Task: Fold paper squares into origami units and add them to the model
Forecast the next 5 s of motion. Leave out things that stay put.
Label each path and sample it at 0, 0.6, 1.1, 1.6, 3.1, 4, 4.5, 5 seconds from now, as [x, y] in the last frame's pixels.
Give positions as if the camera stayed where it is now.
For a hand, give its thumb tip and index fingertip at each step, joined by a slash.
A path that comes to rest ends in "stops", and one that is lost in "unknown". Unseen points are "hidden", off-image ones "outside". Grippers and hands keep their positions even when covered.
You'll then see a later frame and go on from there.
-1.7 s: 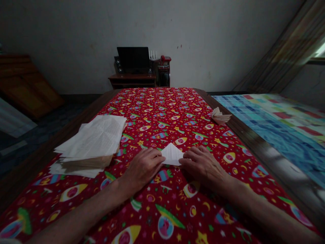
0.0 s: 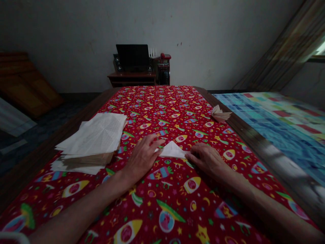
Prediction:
white folded origami paper: [172, 150] [174, 149] [171, 146] [172, 151] [170, 150] [170, 142] [165, 147] [173, 152]
left hand: [159, 151]/[164, 144] [162, 164]/[178, 155] [165, 165]/[180, 158] [149, 167]/[167, 156] [151, 162]/[162, 154] [161, 152]/[156, 133] [164, 153]/[164, 154] [164, 154]/[168, 140]
right hand: [187, 154]/[192, 159] [187, 154]/[193, 160] [180, 169]/[173, 155] [184, 178]/[180, 158] [182, 159]/[178, 158] [182, 150]/[179, 153] [173, 156]/[170, 156] [181, 149]/[178, 148]

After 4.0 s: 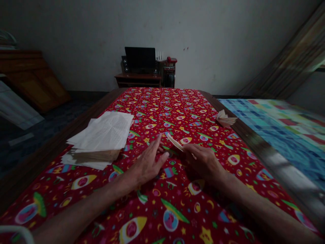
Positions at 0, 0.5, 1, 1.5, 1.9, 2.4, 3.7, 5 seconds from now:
white folded origami paper: [175, 143] [170, 147] [177, 153] [175, 156] [175, 158] [173, 160] [173, 165] [175, 166]
left hand: [167, 153]/[162, 134] [169, 153]/[169, 154] [169, 155]/[174, 141] [168, 153]/[178, 145] [166, 152]/[175, 149] [169, 154]/[172, 156] [168, 162]/[174, 157] [165, 167]/[174, 158]
right hand: [187, 151]/[183, 154] [179, 157]/[175, 157] [186, 151]/[183, 150] [185, 156]/[178, 150] [184, 157]/[176, 155] [181, 158]/[177, 157] [180, 167]/[174, 164] [187, 168]/[174, 159]

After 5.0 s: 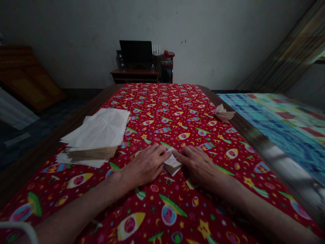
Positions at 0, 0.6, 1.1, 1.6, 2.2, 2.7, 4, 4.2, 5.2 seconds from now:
left hand: [163, 163]/[172, 154] [163, 162]/[167, 159] [164, 158]/[162, 161] [163, 155]/[160, 159] [166, 160]/[172, 154] [172, 183]/[180, 167] [161, 177]/[165, 164] [159, 168]/[160, 161] [170, 143]/[172, 151]
right hand: [185, 163]/[172, 155] [187, 166]/[177, 162] [181, 160]/[182, 165] [181, 158]/[184, 162] [181, 158]/[184, 161] [182, 159]/[184, 161] [181, 169]/[170, 162] [182, 168]/[174, 165] [170, 153]/[172, 161]

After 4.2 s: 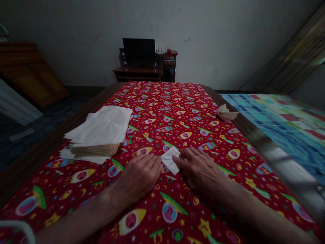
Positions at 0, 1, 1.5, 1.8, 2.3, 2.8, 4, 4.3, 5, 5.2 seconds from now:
white folded origami paper: [171, 160] [174, 155] [173, 153] [170, 154] [169, 152] [168, 152] [169, 150] [168, 148] stops
left hand: [161, 166]/[162, 160] [172, 142]/[174, 150] [167, 150]/[169, 132] [165, 149]/[171, 136] [163, 157]/[168, 160] [155, 165]/[170, 167] [165, 159]/[166, 157] [163, 157]/[166, 156] [160, 148]/[157, 152] [160, 148]/[156, 152]
right hand: [183, 167]/[175, 164] [172, 152]/[174, 160] [176, 147]/[179, 153] [177, 153]/[179, 153] [178, 152]/[177, 154] [179, 153]/[176, 155] [176, 160]/[171, 156] [177, 155]/[174, 156] [174, 148]/[178, 151] [175, 147]/[178, 151]

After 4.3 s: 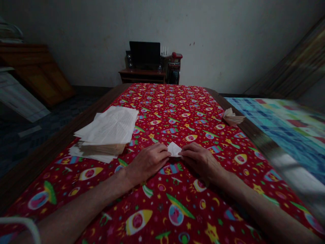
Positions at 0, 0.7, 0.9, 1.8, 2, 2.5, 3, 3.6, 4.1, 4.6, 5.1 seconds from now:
white folded origami paper: [174, 150] [172, 148] [172, 148] [175, 148] [174, 149] [173, 149] [172, 149] [169, 148] [168, 147] [170, 142] [177, 144]
left hand: [169, 158]/[171, 157] [166, 150]/[162, 154] [165, 150]/[161, 153] [170, 165]/[177, 152] [166, 164]/[174, 152] [162, 162]/[169, 153] [161, 159]/[165, 153] [157, 156]/[166, 148] [160, 153]/[166, 141] [172, 147]/[173, 137] [175, 146]/[180, 136]
right hand: [183, 158]/[179, 158] [180, 150]/[183, 153] [180, 149]/[183, 153] [183, 150]/[186, 152] [183, 150]/[185, 152] [184, 159]/[179, 155] [186, 160]/[182, 158] [174, 155]/[174, 154] [176, 152]/[175, 153] [177, 150]/[175, 152] [180, 147]/[178, 148]

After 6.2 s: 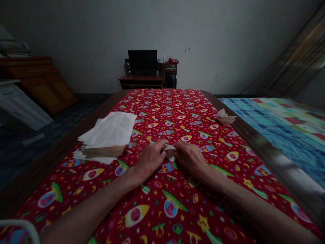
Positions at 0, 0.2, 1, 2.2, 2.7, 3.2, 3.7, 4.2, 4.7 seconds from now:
left hand: [164, 150]/[170, 144] [166, 151]/[168, 152] [167, 155]/[171, 149] [167, 152]/[166, 155] [167, 151]/[165, 154] [167, 154]/[164, 152] [171, 152]/[166, 155] [168, 148]/[169, 150] [170, 158]/[170, 158]
right hand: [178, 152]/[175, 152] [179, 152]/[177, 153] [178, 156]/[175, 155] [178, 152]/[178, 156] [177, 152]/[180, 156] [178, 153]/[180, 157] [179, 153]/[180, 155] [173, 154]/[179, 164] [175, 159]/[174, 162]

